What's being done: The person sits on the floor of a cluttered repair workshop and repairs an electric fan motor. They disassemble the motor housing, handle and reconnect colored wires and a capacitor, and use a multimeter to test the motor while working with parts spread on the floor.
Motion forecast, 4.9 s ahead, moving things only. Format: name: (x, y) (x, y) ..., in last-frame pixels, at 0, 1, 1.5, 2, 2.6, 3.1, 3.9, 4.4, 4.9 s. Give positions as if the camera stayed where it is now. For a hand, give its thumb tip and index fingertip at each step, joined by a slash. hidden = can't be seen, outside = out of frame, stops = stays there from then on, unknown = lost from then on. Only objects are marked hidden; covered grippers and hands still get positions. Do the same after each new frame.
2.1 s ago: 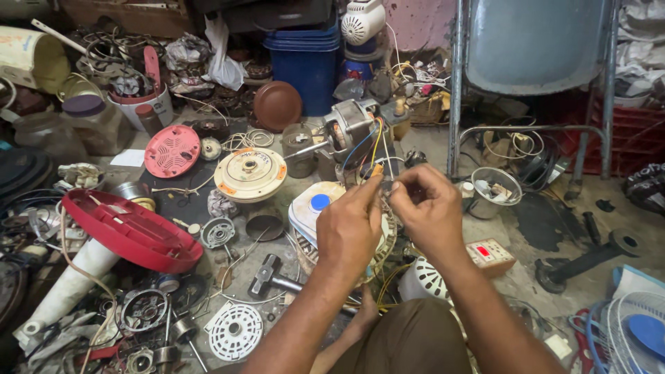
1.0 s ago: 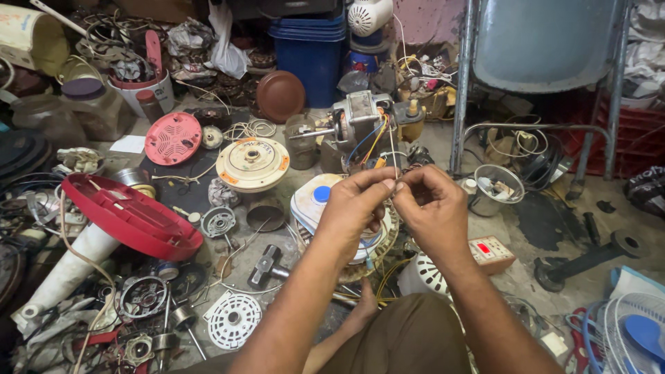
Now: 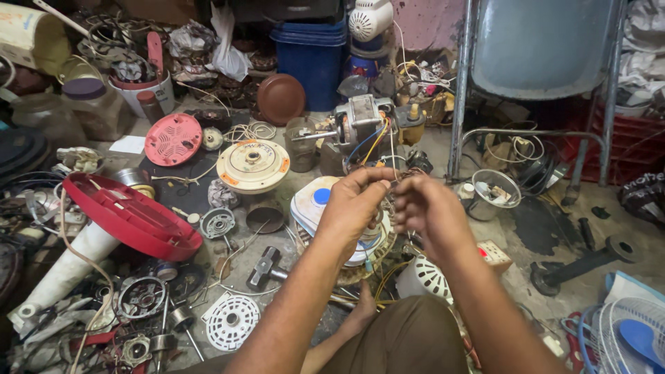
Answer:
white motor wire: (394, 154) (394, 150) (391, 150) (400, 150) (403, 154) (406, 152) (392, 135) (403, 153) (403, 153)
yellow motor wire: (375, 143) (375, 143) (375, 143) (375, 143) (375, 143) (375, 143) (375, 143) (375, 143) (399, 145)
left hand: (386, 184)/(395, 177) (385, 186)/(393, 178) (383, 190)/(391, 180) (346, 195)/(354, 175) (361, 166)/(359, 166) (351, 180)/(355, 176) (356, 173)/(358, 174) (354, 169)/(359, 173) (349, 172)/(352, 168)
right hand: (412, 181)/(405, 187) (402, 183)/(398, 183) (394, 190)/(398, 183) (406, 177)/(405, 184) (418, 173)/(425, 198) (438, 163)/(434, 183) (399, 182)/(390, 147) (398, 173)/(407, 166) (415, 163)/(425, 162)

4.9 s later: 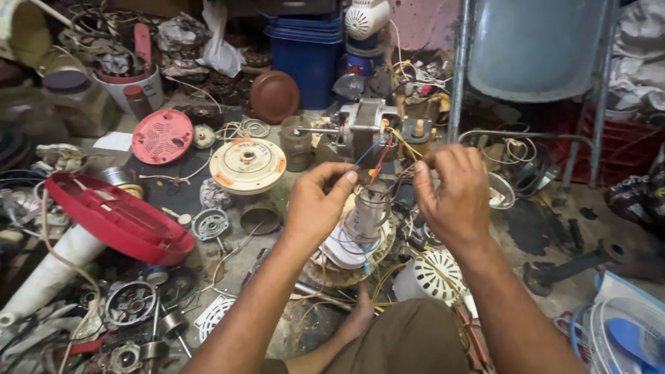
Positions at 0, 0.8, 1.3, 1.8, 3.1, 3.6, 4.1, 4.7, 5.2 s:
yellow motor wire: (405, 148) (394, 161) stops
thin fan power cord: hidden (388, 284) (388, 284) (388, 284) (310, 274) (386, 209) (373, 203) (409, 277) (402, 296)
left hand: (349, 173)/(352, 169) (279, 175)/(266, 136) (306, 326)/(307, 306) (277, 348)/(274, 322) (290, 325)/(290, 301) (293, 205)/(297, 191) (346, 192)/(347, 174) (286, 264)/(292, 235) (286, 290)/(290, 262)
right hand: (417, 165)/(427, 164) (483, 257)/(493, 242) (547, 342)/(552, 333) (452, 328)/(457, 311) (293, 281)/(296, 266) (405, 216)/(410, 200) (370, 182)/(366, 170) (492, 249)/(485, 245) (460, 253)/(459, 250)

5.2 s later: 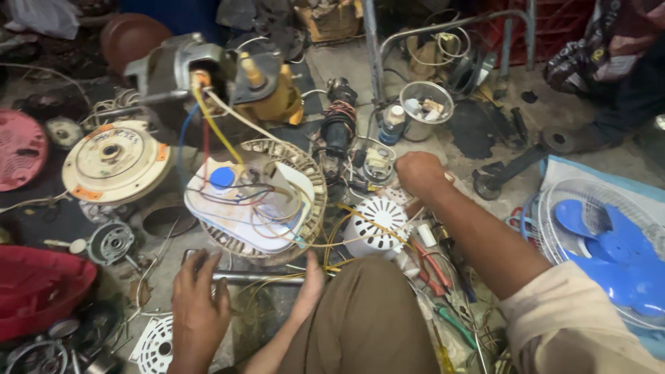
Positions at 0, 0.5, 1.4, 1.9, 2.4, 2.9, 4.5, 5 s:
thin fan power cord: (359, 237) (359, 235) (353, 239) (351, 239) (356, 235) (329, 250) stops
left hand: (223, 283)/(214, 254) (230, 306)/(221, 277) (240, 298)/(230, 261) (244, 296)/(236, 264) (245, 298)/(238, 267) (131, 134)/(111, 90) unknown
right hand: (407, 175)/(406, 173) (405, 175)/(406, 173) (400, 183)/(402, 178) (401, 182)/(398, 177) (384, 179)/(385, 176) (384, 161)/(388, 149) (463, 253)/(461, 237) (504, 291)/(511, 297)

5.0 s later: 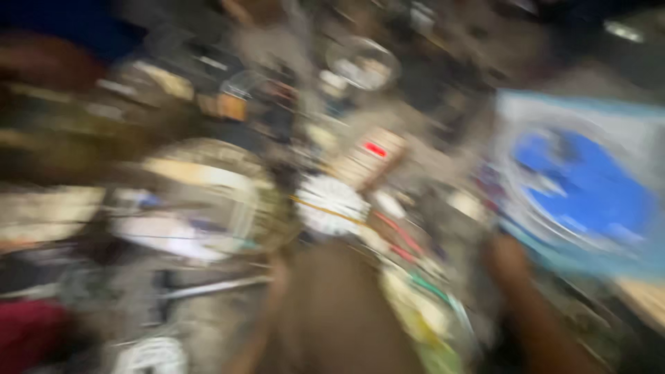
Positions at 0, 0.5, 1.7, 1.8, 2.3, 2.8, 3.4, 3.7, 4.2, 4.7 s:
fan motor on white stand: hidden (86, 157) (80, 165) (89, 166) (106, 148) (124, 123) (127, 119) (138, 111) (140, 92) (139, 87)
left hand: outside outside/(34, 120) outside/(7, 111) outside/(8, 107) outside/(23, 93) (7, 63)/(18, 66) outside/(16, 65) outside/(3, 53) outside/(15, 46) (7, 28)/(24, 56)
right hand: (481, 241)/(489, 245) (432, 186)/(437, 181) (76, 76)/(60, 76) (116, 84)/(104, 81) (170, 116)/(164, 111) (181, 135)/(173, 129) (177, 144)/(171, 132) (185, 116)/(181, 107) (186, 102)/(183, 89) (178, 90)/(179, 76)

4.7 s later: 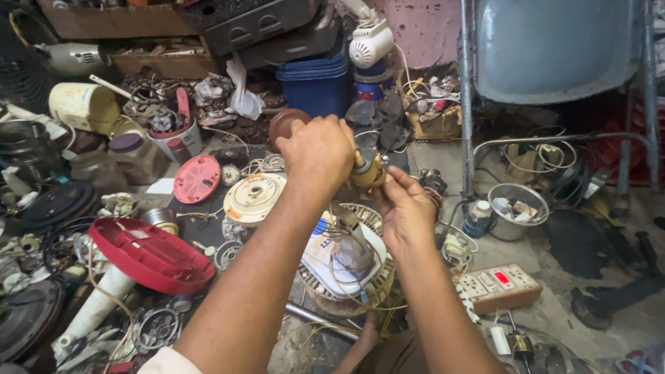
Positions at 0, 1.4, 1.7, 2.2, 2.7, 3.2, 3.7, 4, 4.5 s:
fan motor on white stand: (355, 162) (358, 161) (357, 160) (344, 165) (344, 167) (343, 165) (340, 166) (349, 163) (330, 144)
left hand: (342, 124)/(333, 134) (346, 129)/(337, 135) (353, 122)/(344, 123) (362, 184)/(372, 144) (363, 186)/(370, 153) (360, 182)/(367, 153) (356, 190)/(364, 159) (358, 188)/(376, 150) (332, 166)/(343, 119)
right hand: (388, 175)/(392, 167) (391, 169)/(393, 161) (391, 170)/(392, 159) (399, 174)/(399, 168) (400, 189)/(399, 184) (388, 189)/(383, 181) (381, 188)/(377, 183) (386, 177)/(383, 170) (371, 166)/(368, 161)

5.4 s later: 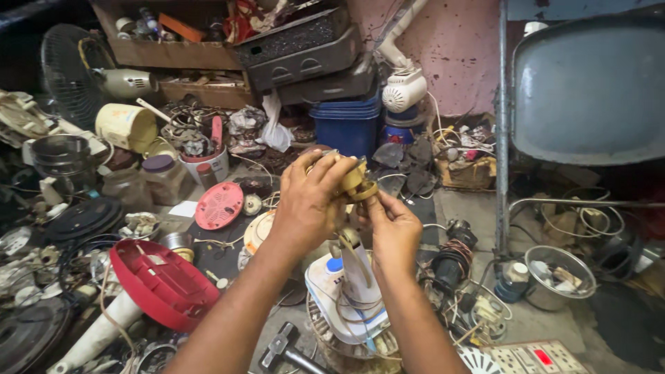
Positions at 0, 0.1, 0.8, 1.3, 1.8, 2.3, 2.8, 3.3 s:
fan motor on white stand: (341, 179) (347, 180) (377, 191) (372, 202) (375, 202) (347, 201) (311, 195) (303, 191)
left hand: (338, 203)/(352, 160) (346, 202)/(363, 162) (393, 221)/(414, 175) (383, 232)/(409, 190) (398, 224)/(411, 185) (362, 224)/(360, 186) (331, 223)/(307, 173) (322, 220)/(294, 168)
right hand: (371, 197)/(370, 190) (378, 197)/(376, 191) (413, 210)/(409, 203) (412, 221)/(407, 213) (416, 218)/(410, 212) (401, 225)/(405, 223) (346, 225)/(355, 219) (332, 220)/(340, 213)

